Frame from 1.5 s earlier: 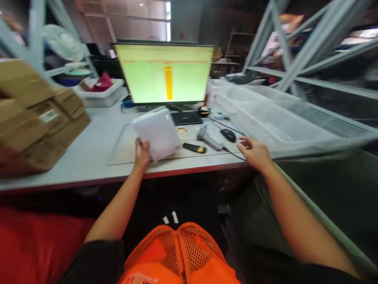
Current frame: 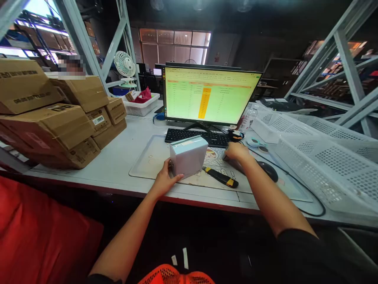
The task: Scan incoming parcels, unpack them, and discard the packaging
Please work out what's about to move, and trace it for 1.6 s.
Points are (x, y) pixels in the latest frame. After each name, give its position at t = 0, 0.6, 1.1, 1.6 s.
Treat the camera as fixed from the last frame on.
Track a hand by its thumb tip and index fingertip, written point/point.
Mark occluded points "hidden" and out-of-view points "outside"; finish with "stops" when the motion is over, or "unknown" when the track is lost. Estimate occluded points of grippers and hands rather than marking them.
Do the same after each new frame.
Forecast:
white product box: (189, 157) (190, 157) (186, 164) hidden
right hand: (227, 152)/(228, 148) (210, 149)/(209, 144) (188, 180)/(189, 151) unknown

